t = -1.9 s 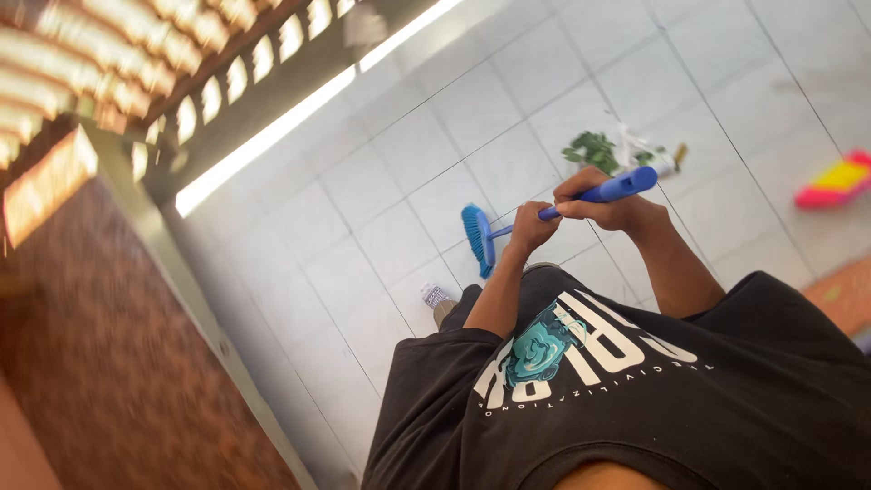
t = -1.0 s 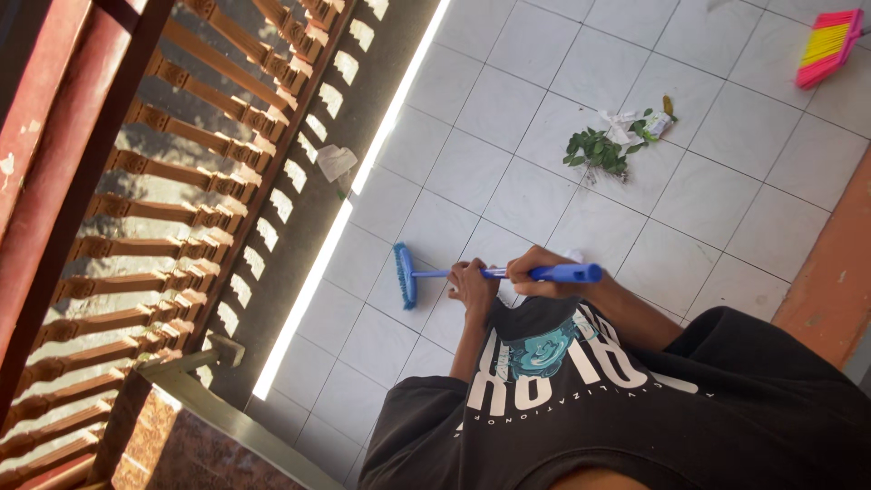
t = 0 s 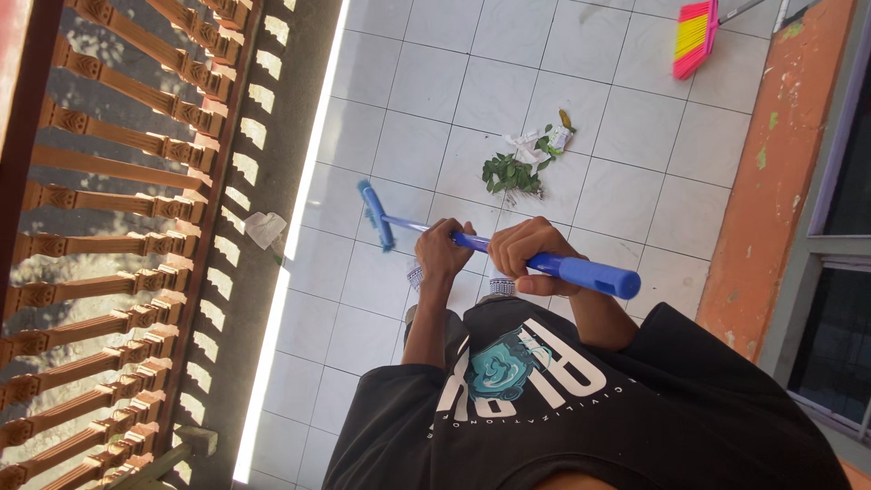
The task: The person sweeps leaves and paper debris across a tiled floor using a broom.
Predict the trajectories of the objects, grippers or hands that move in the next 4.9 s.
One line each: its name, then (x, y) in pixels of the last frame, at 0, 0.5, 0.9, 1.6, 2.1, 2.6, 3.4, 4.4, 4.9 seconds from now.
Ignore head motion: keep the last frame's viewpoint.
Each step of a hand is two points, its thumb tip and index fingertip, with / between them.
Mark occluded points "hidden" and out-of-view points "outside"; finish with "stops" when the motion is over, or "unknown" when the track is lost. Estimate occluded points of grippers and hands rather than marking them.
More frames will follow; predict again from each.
blue broom: (429, 230) (330, 245) (359, 170) (322, 168) (439, 72) outside outside outside outside
left hand: (472, 228)/(463, 235) (387, 236)/(381, 232) (413, 190)/(407, 188) (386, 175)/(385, 177) (485, 118)/(480, 120) (422, 45)/(410, 53) outside outside outside
right hand: (519, 289)/(534, 275) (379, 222)/(388, 235) (308, 209)/(336, 214) (386, 89)/(387, 123) (470, 59)/(473, 87) outside/(439, 10) outside outside outside

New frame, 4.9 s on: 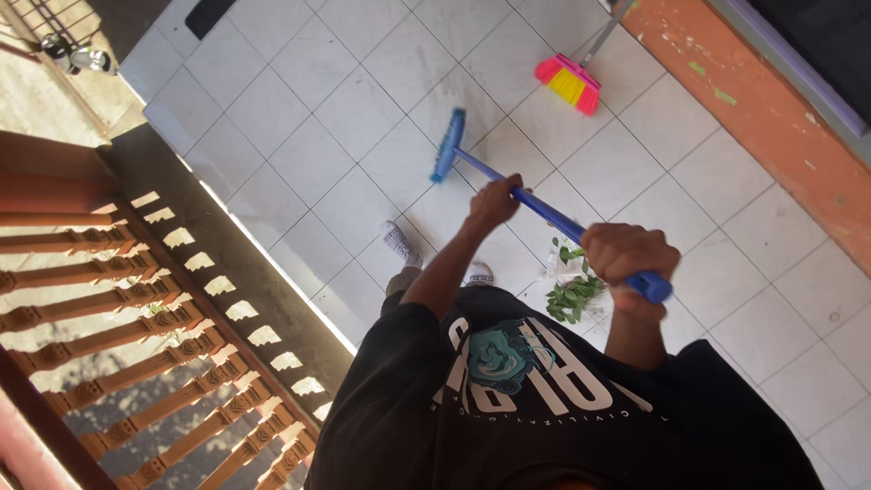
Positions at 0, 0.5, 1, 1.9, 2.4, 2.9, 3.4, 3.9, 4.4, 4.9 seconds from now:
blue broom: (499, 180) (426, 62) outside (474, 86) (514, 188) (582, 233) (570, 200) outside (490, 53) (495, 51)
left hand: (530, 190)/(518, 193) (446, 109)/(448, 81) (470, 60)/(478, 45) (498, 142)/(485, 135) (518, 210)/(519, 196) (556, 249)/(550, 237) (559, 235)/(547, 220) (441, 47)/(446, 25) (484, 152)/(480, 141) (486, 138)/(484, 127)
right hand: (619, 307)/(611, 287) (449, 115)/(461, 120) outside (573, 133)/(546, 154) (545, 251)/(550, 258) (537, 311)/(557, 317) (581, 357)/(581, 348) (412, 19)/(422, 27) outside/(447, 6) (526, 138)/(502, 144)

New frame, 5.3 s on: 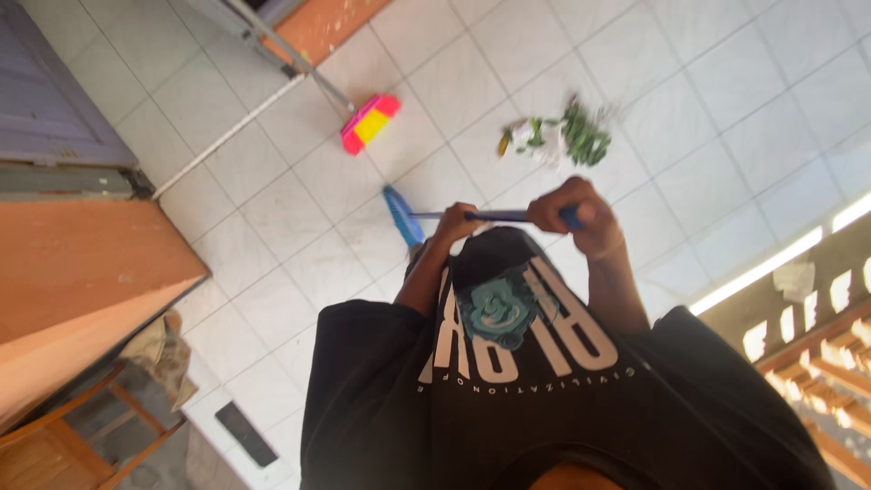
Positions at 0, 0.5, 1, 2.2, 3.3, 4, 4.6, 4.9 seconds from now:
blue broom: (449, 215) (565, 160) (544, 93) outside outside outside outside outside
pile of green leaves and paper scraps: (562, 136) (562, 136) (568, 46) (576, 133) stops
left hand: (485, 221)/(476, 221) (582, 199)/(574, 190) (573, 150)/(554, 151) outside/(599, 0) outside outside outside outside
right hand: (589, 207)/(571, 234) outside/(770, 229) (692, 75)/(638, 109) outside outside outside outside outside

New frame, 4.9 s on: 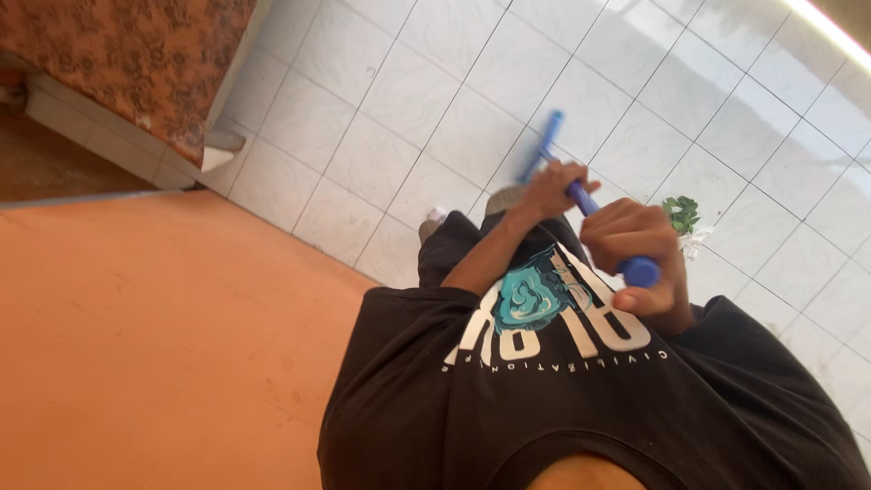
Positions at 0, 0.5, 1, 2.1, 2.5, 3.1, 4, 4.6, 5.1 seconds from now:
blue broom: (563, 174) (316, 28) outside (285, 123) (255, 112) (345, 89) (348, 43) outside outside
left hand: (607, 192)/(584, 194) (382, 62)/(373, 67) outside/(350, 8) (330, 142)/(337, 143) (281, 129)/(286, 132) (392, 134)/(394, 123) (379, 101)/(381, 87) (477, 99)/(485, 83) (472, 42)/(475, 21)
right hand: (616, 307)/(612, 287) (417, 39)/(434, 61) outside (428, 145)/(428, 152) (365, 124)/(363, 128) (458, 151)/(450, 153) (431, 116)/(407, 119) outside outside

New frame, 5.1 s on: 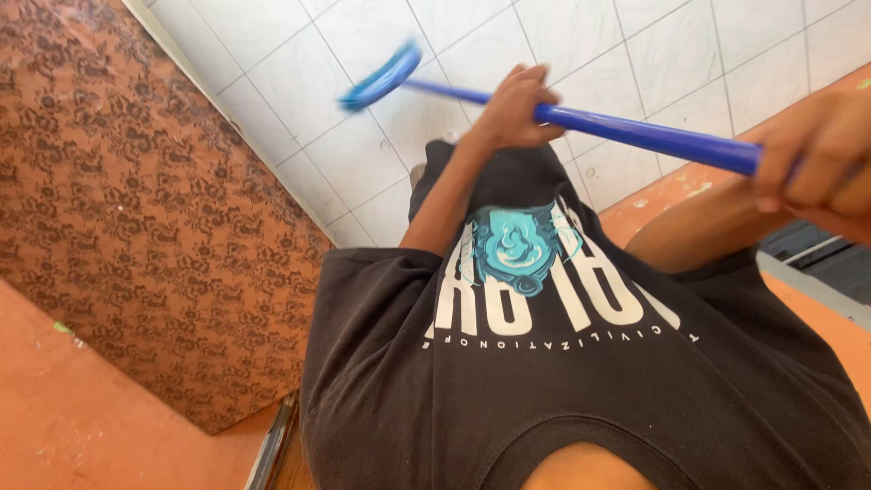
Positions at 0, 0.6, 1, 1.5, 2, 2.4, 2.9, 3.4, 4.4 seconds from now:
blue broom: (497, 101) (395, 21) outside outside outside outside outside outside outside
left hand: (561, 131)/(542, 116) (425, 20)/(421, 27) outside outside outside outside (610, 7)/(601, 9) outside outside
right hand: (833, 228)/(821, 192) outside/(538, 23) outside/(616, 1) outside outside outside outside outside outside

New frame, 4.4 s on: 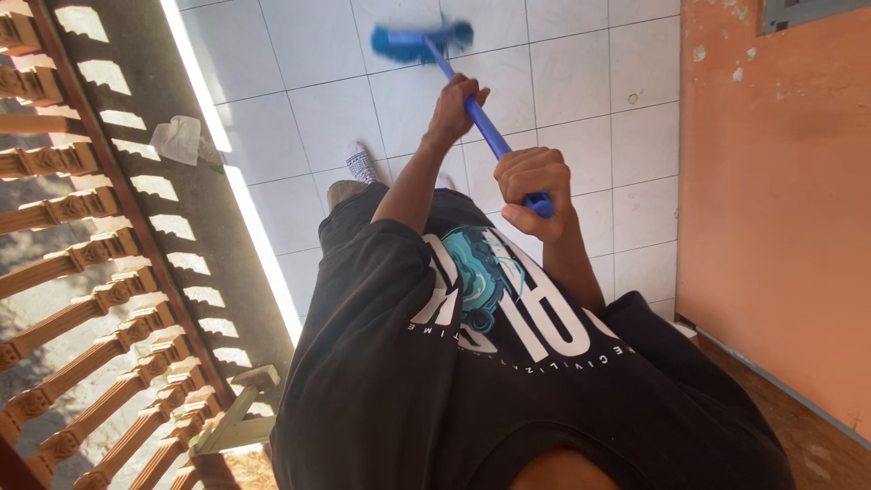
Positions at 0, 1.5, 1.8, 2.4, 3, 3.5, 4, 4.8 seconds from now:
blue broom: (459, 87) outside outside outside outside outside outside outside
left hand: (487, 87)/(474, 95) (360, 9)/(340, 31) (324, 11)/(322, 16) outside outside outside outside outside
right hand: (516, 213)/(530, 207) (332, 20)/(333, 37) outside outside outside outside unknown

